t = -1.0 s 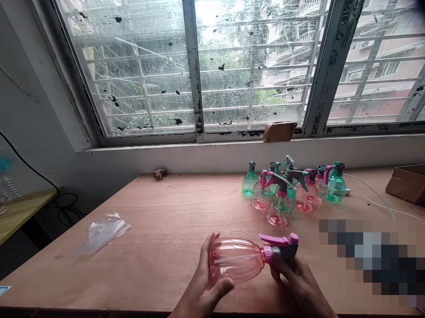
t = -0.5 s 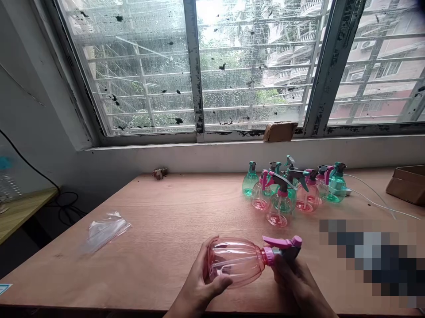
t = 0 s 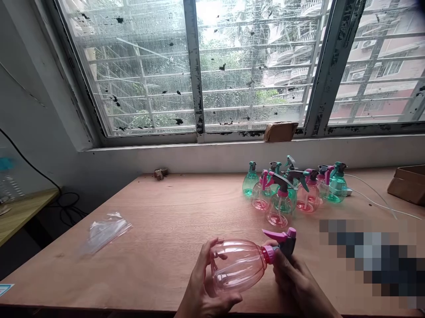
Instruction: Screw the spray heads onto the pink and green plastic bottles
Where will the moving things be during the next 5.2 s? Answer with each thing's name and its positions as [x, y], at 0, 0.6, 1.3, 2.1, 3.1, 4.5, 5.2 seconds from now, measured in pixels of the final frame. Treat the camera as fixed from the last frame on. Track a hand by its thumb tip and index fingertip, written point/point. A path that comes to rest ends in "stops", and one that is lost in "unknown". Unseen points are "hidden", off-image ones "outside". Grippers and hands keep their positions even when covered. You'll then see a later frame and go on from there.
pink plastic bottle: [238, 265] [264, 244] [244, 203] [219, 185] [219, 185] [205, 216] [237, 271]
pink and gray spray head: [282, 245] [288, 214] [246, 177] [228, 174] [228, 174] [230, 203] [271, 254]
left hand: [241, 300]/[219, 241] [243, 297]/[220, 239] [240, 298]/[235, 247] [251, 312]/[247, 270] [225, 289]/[230, 254] [206, 226]/[195, 209] outside/[246, 260]
right hand: [275, 250]/[267, 255] [280, 235]/[281, 237] [241, 188]/[248, 188] [240, 250]/[236, 232] [256, 275]/[249, 249] [261, 261]/[253, 240] [261, 242]/[256, 247]

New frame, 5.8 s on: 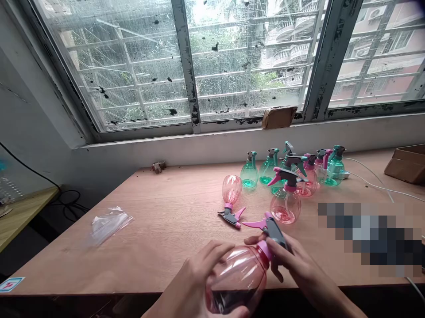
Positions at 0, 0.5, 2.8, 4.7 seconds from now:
pink plastic bottle: [238, 279] [167, 254] [179, 195] [179, 195]
pink plastic bottle: [286, 206] [286, 206] hidden [155, 194]
pink plastic bottle: [232, 189] [232, 189] [232, 189] [146, 213]
pink and gray spray head: [271, 234] hidden [289, 229] [289, 229]
pink and gray spray head: [230, 216] [230, 216] [229, 211] [265, 245]
left hand: [232, 307]/[243, 253] [167, 249]/[175, 232] unknown

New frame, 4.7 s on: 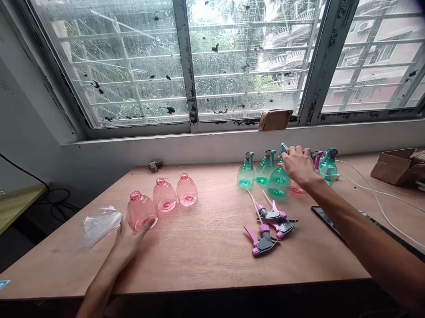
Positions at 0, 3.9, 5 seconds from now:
pink plastic bottle: [298, 185] hidden [162, 209]
green plastic bottle: [246, 175] [246, 175] [223, 253]
teal and gray spray head: [249, 156] [250, 157] [202, 208]
right hand: [281, 160]/[284, 160] [256, 165]/[248, 163] [282, 267]/[245, 233]

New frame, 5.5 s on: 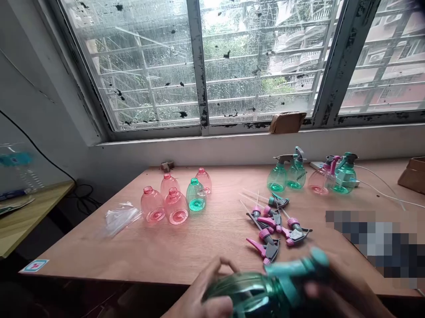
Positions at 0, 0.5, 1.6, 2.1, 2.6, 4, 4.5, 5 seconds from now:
green plastic bottle: [244, 297] [199, 233] [220, 190] stops
green plastic bottle: [278, 178] [278, 178] [256, 195] [265, 311] [226, 285] [190, 198] stops
green plastic bottle: [296, 176] [296, 176] [296, 176] [296, 176] [296, 176] [289, 177] [255, 303] [165, 249]
teal and gray spray head: [263, 216] [316, 227] [278, 226] [278, 226] hidden hidden hidden hidden
teal and gray spray head: [284, 159] [284, 159] [298, 196] [280, 213] [256, 235] hidden hidden hidden
teal and gray spray head: [299, 154] [299, 154] [299, 154] [299, 154] [299, 154] [305, 150] [284, 278] [307, 220]
left hand: [242, 312]/[236, 256] [202, 241]/[190, 215] [247, 225]/[256, 211] [252, 314]/[262, 286] [226, 297]/[240, 277] [216, 234]/[206, 207] [258, 311]/[263, 279] [167, 239]/[169, 229]

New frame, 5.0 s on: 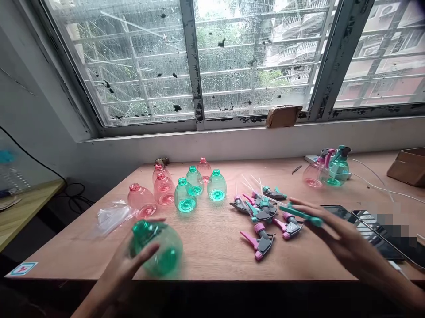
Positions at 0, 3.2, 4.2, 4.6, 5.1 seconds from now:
green plastic bottle: [158, 248] [173, 210] stops
green plastic bottle: [337, 171] [331, 173] [240, 271] [226, 274] hidden
teal and gray spray head: [302, 215] [257, 212] stops
teal and gray spray head: [343, 151] [337, 152] [272, 247] [266, 251] [294, 240]
left hand: [161, 238]/[164, 227] [150, 219]/[121, 195] [242, 290]/[243, 244] [226, 285]/[232, 251] outside/[246, 317]
right hand: [303, 224]/[285, 207] [322, 146]/[325, 141] [260, 225]/[266, 234] [262, 243]/[260, 252] outside

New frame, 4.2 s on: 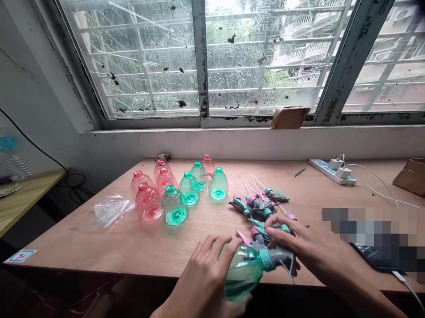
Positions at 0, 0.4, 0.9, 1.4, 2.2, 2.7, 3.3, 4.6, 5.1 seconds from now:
green plastic bottle: [240, 272] [226, 275] hidden hidden [204, 200] stops
teal and gray spray head: [276, 250] [269, 254] [298, 244] [326, 234] hidden hidden hidden hidden hidden
left hand: [242, 292]/[245, 245] [226, 285]/[234, 252] outside unknown
right hand: [264, 226]/[268, 237] [265, 245]/[262, 254] outside [324, 251]/[304, 234] [283, 238]/[269, 213] [280, 257]/[267, 241] [279, 259]/[266, 241] [289, 257]/[276, 239] unknown

